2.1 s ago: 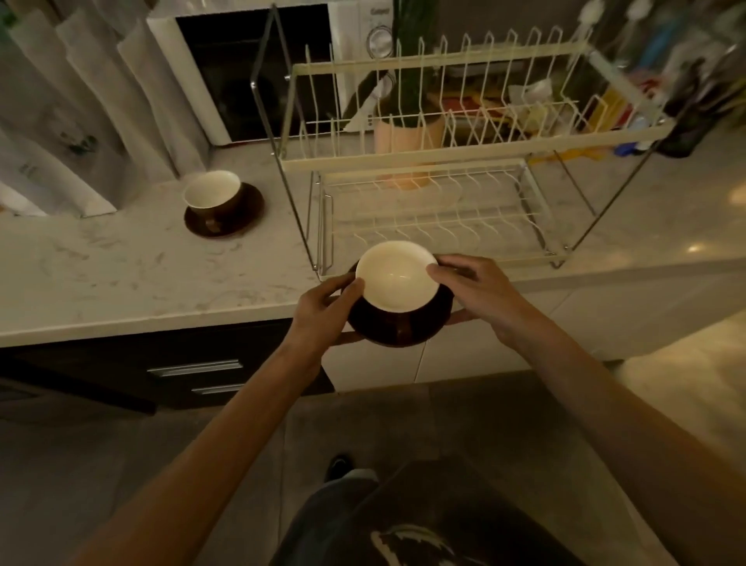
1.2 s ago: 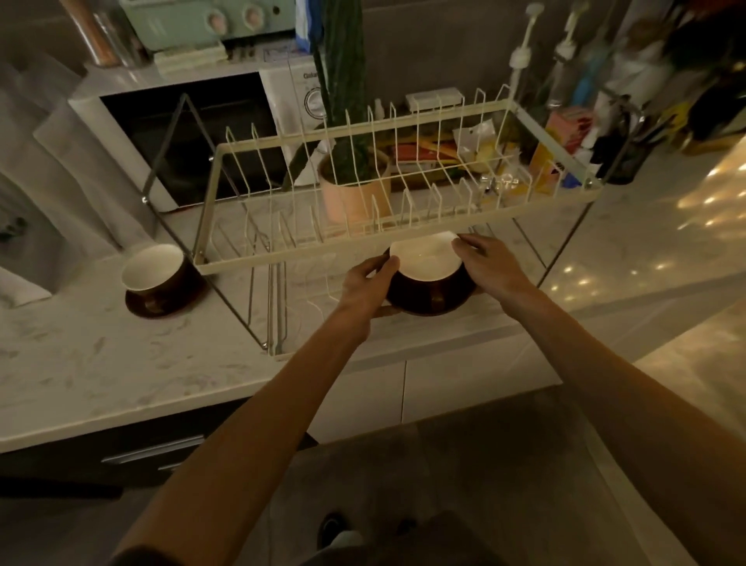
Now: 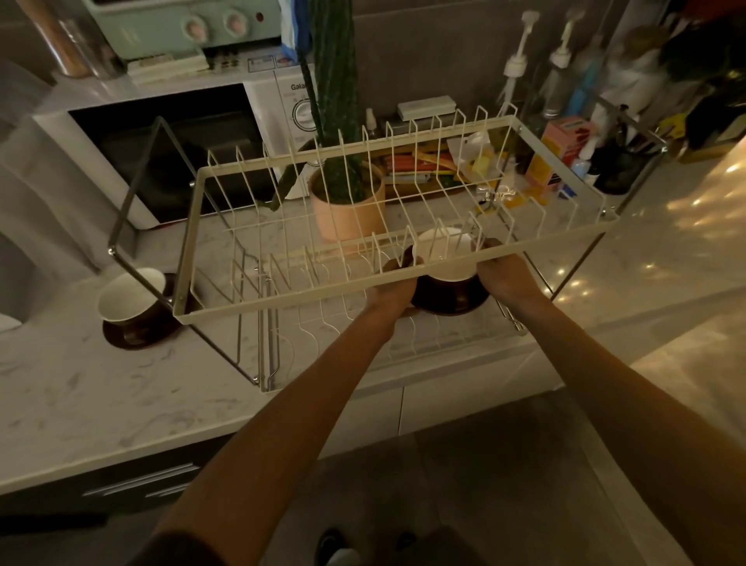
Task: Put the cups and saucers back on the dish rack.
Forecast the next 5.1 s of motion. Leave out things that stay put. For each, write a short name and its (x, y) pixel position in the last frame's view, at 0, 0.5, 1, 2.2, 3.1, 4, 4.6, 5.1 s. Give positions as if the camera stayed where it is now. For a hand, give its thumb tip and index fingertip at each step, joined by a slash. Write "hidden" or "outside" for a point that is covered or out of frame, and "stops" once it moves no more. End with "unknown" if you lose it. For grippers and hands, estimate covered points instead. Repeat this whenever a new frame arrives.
brown cup with white inside on saucer: (140, 308) (140, 308) (140, 308) (140, 308) (143, 308) (117, 392) (185, 482) (324, 439)
left hand: (422, 254)/(416, 260) (388, 317)/(382, 296) (198, 471)/(206, 413) (52, 319)/(59, 318) (96, 304)/(106, 298) (58, 398)/(66, 379) (123, 499)/(125, 468) (278, 441)/(271, 414)
right hand: (471, 240)/(468, 254) (412, 275)/(423, 260) (260, 424)/(251, 377) (112, 286)/(144, 273) (156, 281)/(163, 271) (135, 358)/(143, 338) (209, 440)/(207, 412) (355, 402)/(344, 374)

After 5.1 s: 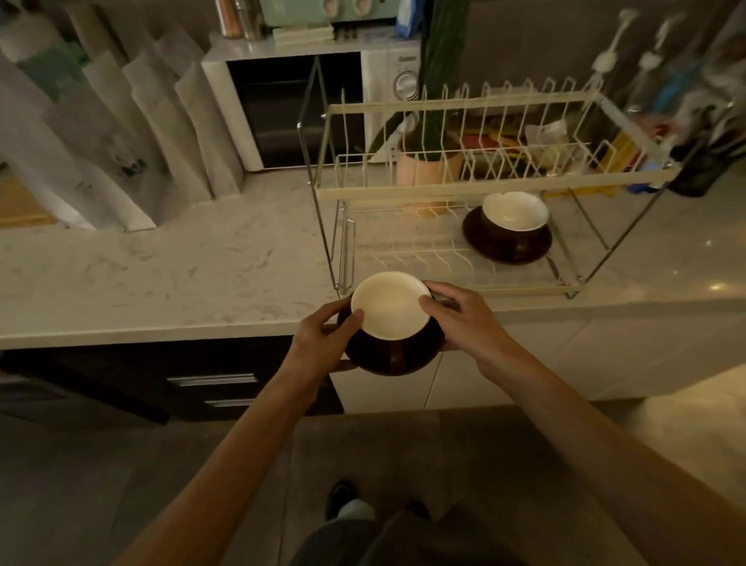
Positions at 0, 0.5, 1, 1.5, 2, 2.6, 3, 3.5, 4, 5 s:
brown cup with white inside on saucer: (509, 229) (509, 229) (509, 229) (509, 229) (509, 229) (509, 229) (509, 229) (509, 232) (505, 238) (497, 240)
brown cup with white inside on saucer: (393, 323) (411, 256) (406, 239) (398, 237) stops
left hand: (361, 310)/(356, 295) (384, 237)/(382, 228) (376, 220)/(370, 218) (369, 215)/(365, 213) (371, 216)/(365, 215) (370, 213)/(364, 209) (423, 225)/(425, 205) (499, 217)/(482, 215) (498, 213)/(478, 216) (490, 224)/(473, 226)
right hand: (424, 297)/(416, 278) (440, 233)/(439, 220) (427, 213)/(431, 209) (415, 211)/(413, 206) (419, 213)/(418, 205) (423, 207)/(421, 203) (478, 207)/(479, 209) (537, 211)/(549, 207) (540, 211)/(539, 213) (535, 213)/(532, 210)

